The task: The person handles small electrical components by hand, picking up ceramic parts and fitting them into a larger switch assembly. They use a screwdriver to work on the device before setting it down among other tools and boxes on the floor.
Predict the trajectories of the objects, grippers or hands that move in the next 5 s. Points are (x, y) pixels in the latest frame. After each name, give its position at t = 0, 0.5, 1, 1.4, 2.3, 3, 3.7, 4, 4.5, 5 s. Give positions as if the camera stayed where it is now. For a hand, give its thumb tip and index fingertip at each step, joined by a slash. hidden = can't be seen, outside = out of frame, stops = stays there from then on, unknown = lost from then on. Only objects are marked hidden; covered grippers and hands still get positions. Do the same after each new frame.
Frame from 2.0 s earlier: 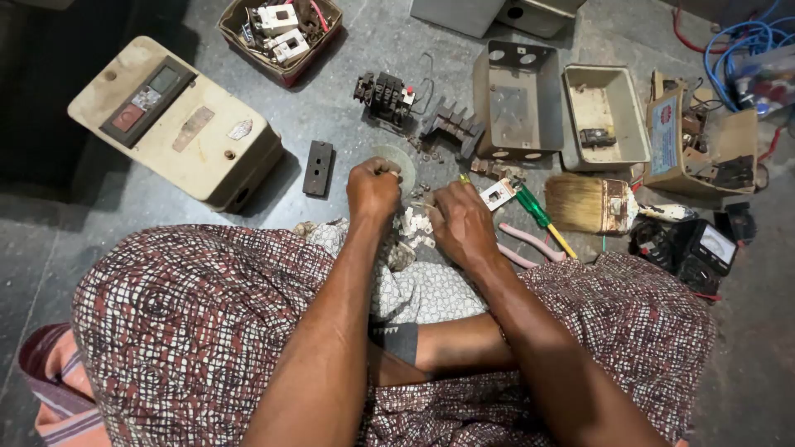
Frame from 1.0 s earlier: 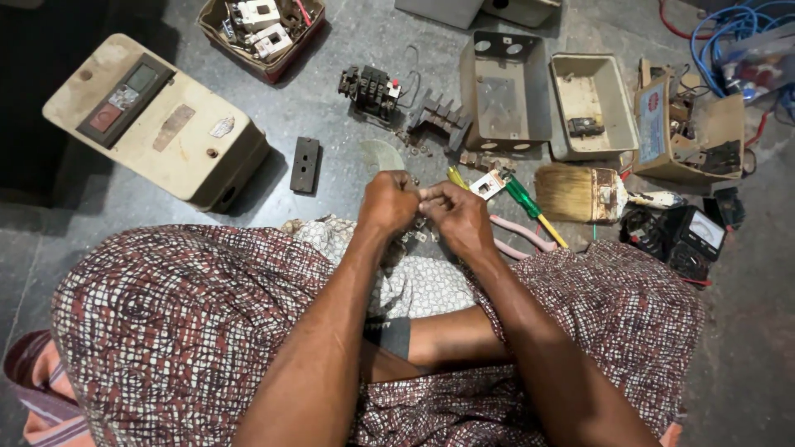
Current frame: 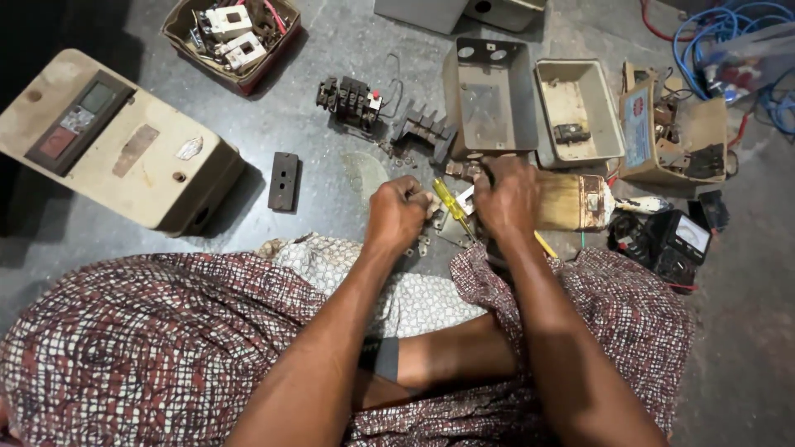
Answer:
beige ceramic contact carrier assembly: (430, 202) (427, 198) (418, 196) (418, 195) (420, 204) (396, 207) (369, 190) (391, 196) (415, 201) (415, 202)
left hand: (425, 197)/(428, 202) (427, 193)/(427, 200) (411, 188)/(414, 194) (411, 187)/(413, 198) (411, 179)/(412, 190) (389, 210)/(371, 164) (349, 177)/(353, 164) (370, 185)/(382, 173) (400, 191)/(411, 176) (400, 192)/(406, 177)
right hand: (482, 178)/(488, 162) (481, 177)/(494, 167) (481, 170)/(495, 188) (495, 178)/(492, 166) (435, 201)/(428, 188) (443, 198)/(438, 199) (410, 214)/(408, 210) (438, 194)/(429, 197) (436, 188)/(438, 183) (429, 193)/(435, 192)

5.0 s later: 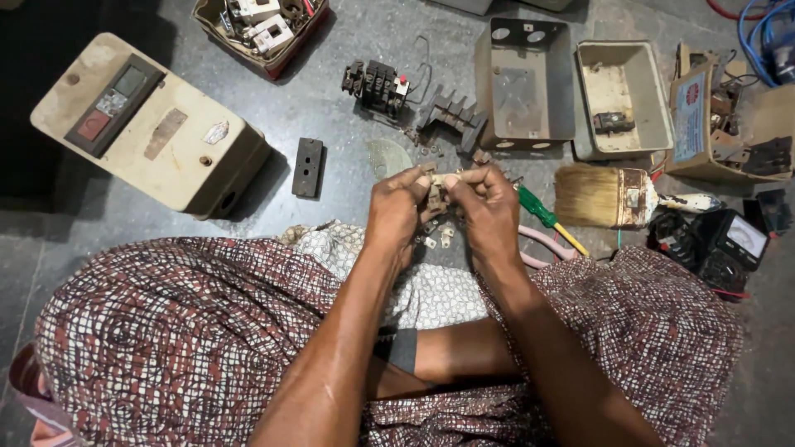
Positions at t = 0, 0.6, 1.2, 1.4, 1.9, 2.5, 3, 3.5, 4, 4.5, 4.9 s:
beige ceramic contact carrier assembly: (436, 192) (428, 190) (396, 168) (364, 168) (394, 175) (421, 183) (422, 182) (420, 181) (419, 182) (436, 188) (445, 184)
left hand: (421, 182)/(428, 166) (417, 178)/(431, 169) (372, 160)/(393, 146) (331, 161)/(359, 148) (371, 162)/(385, 155) (394, 166)/(416, 161) (400, 169)/(421, 163) (404, 166)/(422, 158) (402, 166)/(420, 157) (420, 165)/(448, 152) (436, 181)/(439, 167)
right hand: (451, 183)/(457, 182) (441, 192)/(445, 192) (457, 176)/(450, 165) (452, 190)/(445, 180) (424, 203)/(424, 197) (444, 179)/(445, 172) (441, 188)/(440, 178) (440, 191)/(433, 179) (438, 202)/(428, 189) (447, 180)/(443, 174) (455, 182)/(458, 165)

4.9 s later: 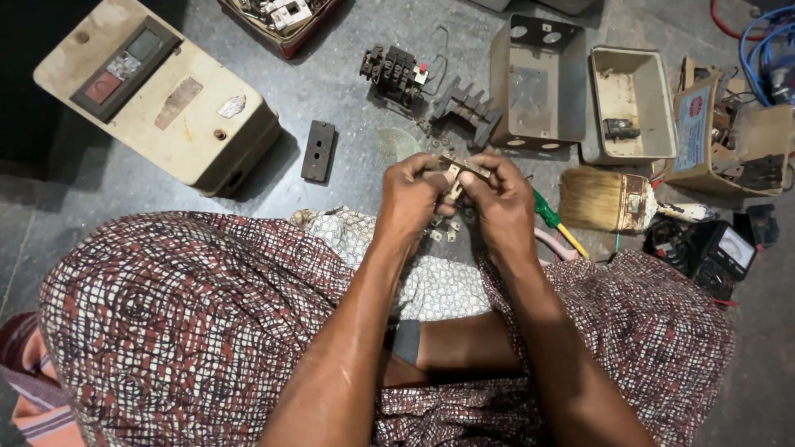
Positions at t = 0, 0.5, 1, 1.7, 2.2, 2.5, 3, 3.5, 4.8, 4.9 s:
beige ceramic contact carrier assembly: (456, 180) (451, 183) (442, 188) (448, 195) (449, 180) (449, 180) (450, 166) (454, 174) stops
left hand: (448, 176)/(450, 163) (439, 182)/(444, 178) (428, 181)/(438, 180) (438, 181)/(450, 180) (437, 174)/(442, 164) (434, 170)/(441, 159) (431, 166)/(439, 153) (437, 165)/(447, 157) (436, 174)/(438, 169) (435, 175)/(438, 169)
right hand: (466, 179)/(470, 162) (463, 178)/(464, 167) (455, 182)/(455, 170) (454, 179)/(457, 168) (458, 181)/(454, 179) (456, 179)/(453, 180) (446, 180)/(439, 185) (453, 183)/(450, 184) stops

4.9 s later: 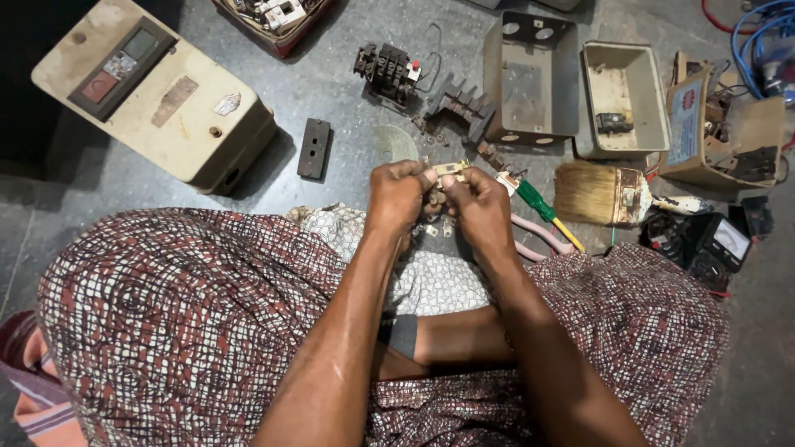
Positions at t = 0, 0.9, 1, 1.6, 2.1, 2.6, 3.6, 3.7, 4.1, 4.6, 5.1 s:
beige ceramic contact carrier assembly: (447, 174) (374, 147) (367, 146) (405, 159) (427, 170) (426, 167) (378, 147) (380, 147) (397, 150) (405, 151) (415, 156)
small slotted ceramic piece: hidden (443, 186) (443, 186) (438, 169) (434, 153) (428, 153) (370, 132) (372, 133) (390, 135) (398, 135) (411, 139)
small slotted ceramic piece: hidden hidden hidden hidden hidden hidden hidden hidden (406, 206) (422, 182) (424, 180)
left hand: (429, 172)/(432, 166) (359, 152)/(361, 138) (351, 151)/(353, 144) (385, 157)/(393, 153) (411, 162)/(415, 158) (417, 165)/(419, 162) (364, 153)/(370, 149) (366, 150)/(373, 148) (380, 152)/(388, 151) (388, 154)/(393, 150) (401, 155)/(402, 153)
right hand: (447, 180)/(444, 180) (469, 167)/(463, 168) (459, 178)/(457, 171) (450, 186)/(455, 180) (447, 157)/(444, 146) (440, 158)/(438, 150) (409, 216)/(418, 204) (407, 216)/(416, 205) (411, 217)/(417, 210) (428, 191)/(429, 186) (438, 172)/(438, 167)

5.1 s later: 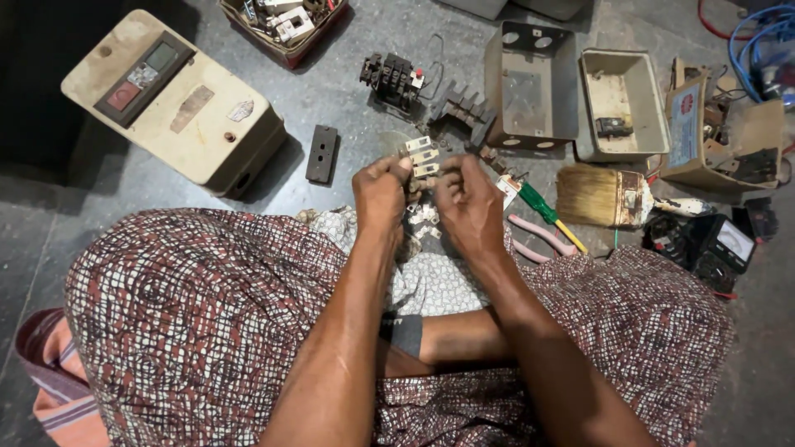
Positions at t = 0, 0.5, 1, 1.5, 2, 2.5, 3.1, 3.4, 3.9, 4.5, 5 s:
beige ceramic contact carrier assembly: (421, 160) (426, 163) (430, 166) (434, 163) (436, 172) (434, 177) (434, 179) (435, 181) (435, 183) (426, 169) (434, 173)
small slotted ceramic piece: (417, 144) (421, 143) (424, 147) (431, 149) (432, 158) (432, 159) (433, 163) (433, 163) (432, 167) (417, 154) (415, 166)
small slotted ceramic piece: (430, 183) (428, 184) (433, 186) (435, 190) (437, 193) (438, 197) (439, 201) (441, 200) (439, 203) (440, 185) (453, 177)
left hand: (407, 159)/(409, 157) (411, 159)/(414, 157) (415, 164)/(420, 161) (420, 167)/(426, 165) (422, 176)/(433, 171) (424, 176)/(432, 177) (426, 182)/(434, 182) (427, 183)/(436, 184) (425, 187)/(432, 194) (409, 174)/(422, 166) (422, 181)/(430, 173)
right hand: (443, 175)/(444, 170) (440, 177)/(453, 163) (450, 174)/(463, 160) (436, 178)/(438, 175) (438, 180)/(440, 175) (441, 175)/(436, 173) (441, 172)/(437, 170) (441, 165)/(439, 167) (438, 169)/(438, 176) (432, 188)/(438, 182) (452, 184)/(449, 187)

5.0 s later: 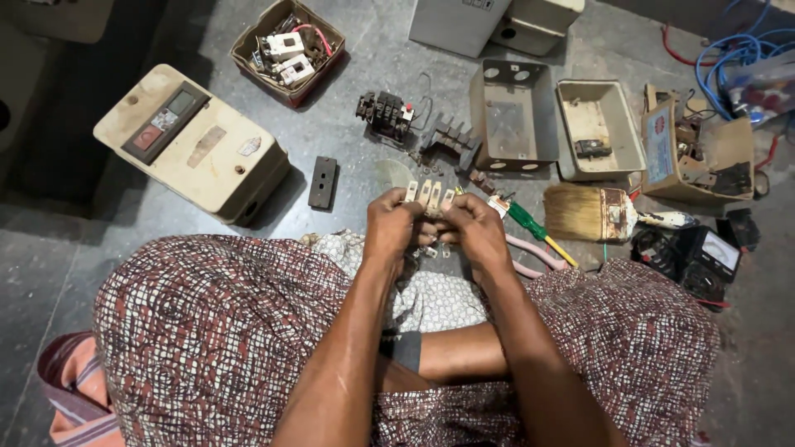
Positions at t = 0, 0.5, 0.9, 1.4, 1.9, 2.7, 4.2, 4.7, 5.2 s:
beige ceramic contact carrier assembly: (430, 197) (444, 196) (473, 190) (477, 197) (498, 194) (469, 205) (468, 203) (414, 178) (396, 169)
dark ribbed switch housing: (450, 142) (450, 142) (450, 142) (468, 153) (438, 132) (406, 187) (405, 194) stops
small slotted ceramic piece: (411, 191) (427, 192) (455, 189) (463, 202) (486, 201) (457, 217) (458, 219) (427, 190) (408, 180)
small slotted ceramic piece: (447, 200) (463, 195) (492, 184) (490, 187) (510, 184) (479, 191) (476, 187) (399, 165) hidden
left hand: (418, 205)/(426, 197) (438, 200)/(441, 206) (398, 150)/(404, 147) (452, 139)/(461, 125) (430, 156)/(413, 133) (397, 196)/(373, 196) (397, 169)/(357, 157) (388, 164)/(388, 148) (384, 154)/(385, 151)
right hand: (447, 207)/(445, 209) (454, 207)/(450, 207) (491, 197)/(484, 197) (499, 197)/(489, 202) (523, 189)/(507, 188) (492, 196)/(480, 202) (491, 194)/(480, 191) (414, 157)/(411, 157) (398, 165)/(390, 147)

